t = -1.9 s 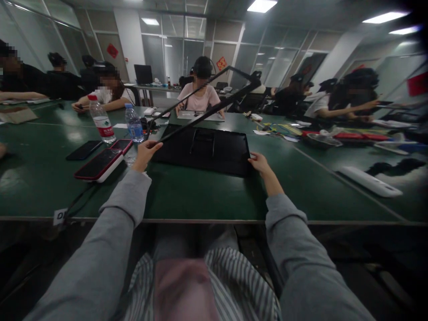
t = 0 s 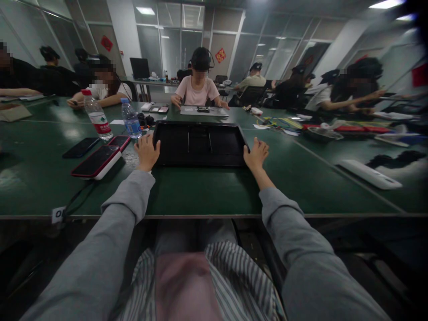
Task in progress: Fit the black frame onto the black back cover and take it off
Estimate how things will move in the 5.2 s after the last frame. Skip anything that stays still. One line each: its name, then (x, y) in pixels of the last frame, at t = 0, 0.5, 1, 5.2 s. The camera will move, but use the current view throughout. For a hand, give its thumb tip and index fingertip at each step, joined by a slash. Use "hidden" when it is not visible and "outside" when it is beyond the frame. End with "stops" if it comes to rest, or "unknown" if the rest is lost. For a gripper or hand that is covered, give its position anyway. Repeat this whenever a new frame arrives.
black rectangular frame: (199, 144) (200, 145) (199, 143) (309, 123)
black back cover: (199, 144) (199, 144) (199, 144) (307, 150)
left hand: (160, 142)/(154, 135) (184, 151)/(181, 143) unknown
right hand: (244, 146)/(253, 139) (212, 147)/(218, 139) (245, 150)/(248, 147) (304, 153)/(320, 143)

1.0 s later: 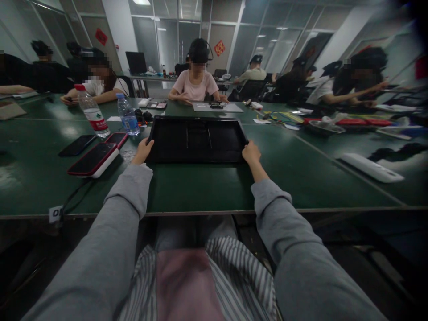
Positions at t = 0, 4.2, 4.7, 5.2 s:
black rectangular frame: (198, 139) (311, 116) (252, 117) (207, 119)
black back cover: (198, 140) (308, 143) stops
right hand: (245, 145)/(247, 142) (305, 147)/(322, 136) unknown

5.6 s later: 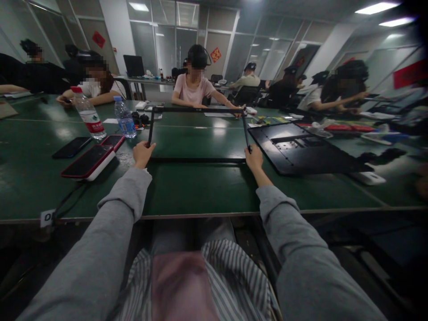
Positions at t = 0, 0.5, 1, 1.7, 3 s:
black rectangular frame: (199, 135) (198, 146) (197, 148) (195, 148) (195, 144)
left hand: (155, 144)/(150, 145) (154, 150)/(151, 151) (154, 150)/(151, 151) (157, 149)/(155, 145) (172, 158)/(165, 156)

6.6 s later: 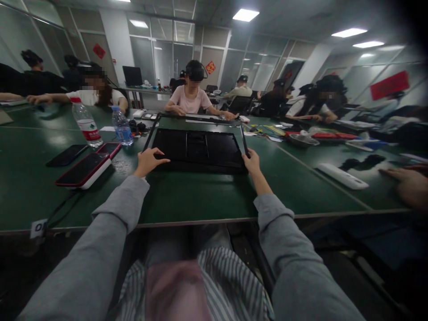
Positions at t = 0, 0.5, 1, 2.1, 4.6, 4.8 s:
black rectangular frame: (197, 143) (195, 149) (195, 150) (194, 154) (280, 149) (267, 126)
black back cover: (197, 150) (197, 150) (195, 151) (194, 155) (286, 156) (286, 156)
left hand: (170, 160)/(162, 157) (173, 169)/(164, 167) (154, 155)/(152, 154) (149, 154)/(148, 153) (145, 147)/(148, 151) (146, 148)/(147, 151)
right hand: (239, 151)/(243, 148) (240, 157)/(240, 153) (236, 156)/(237, 154) (236, 157)/(237, 151) (290, 166)/(318, 162) (270, 152)/(286, 139)

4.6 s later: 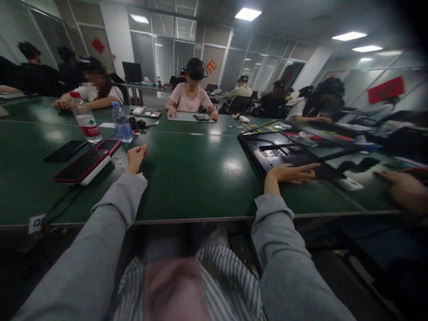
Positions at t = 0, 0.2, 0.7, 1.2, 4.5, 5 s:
black rectangular frame: (281, 150) (269, 127) (207, 125) (192, 131) (188, 103) (194, 112)
black back cover: (284, 156) (284, 156) (284, 156) (284, 156) (284, 153) (241, 145)
left hand: (146, 145)/(149, 149) (147, 146)/(148, 149) (149, 141)/(137, 137) (144, 138)/(147, 148) (160, 141)/(157, 148) unknown
right hand: (290, 166)/(318, 163) (271, 153)/(287, 140) (256, 149)/(267, 139) (235, 152)/(238, 150) (271, 159)/(279, 151) (247, 154)/(263, 146)

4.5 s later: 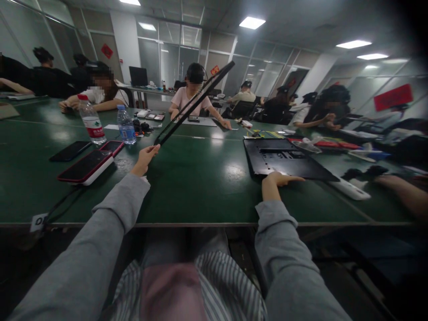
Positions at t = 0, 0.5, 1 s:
black rectangular frame: (191, 107) (196, 116) (202, 124)
black back cover: (286, 159) (242, 150) (198, 155)
right hand: (272, 164)/(281, 156) (248, 159)/(265, 151) (243, 154)/(244, 153)

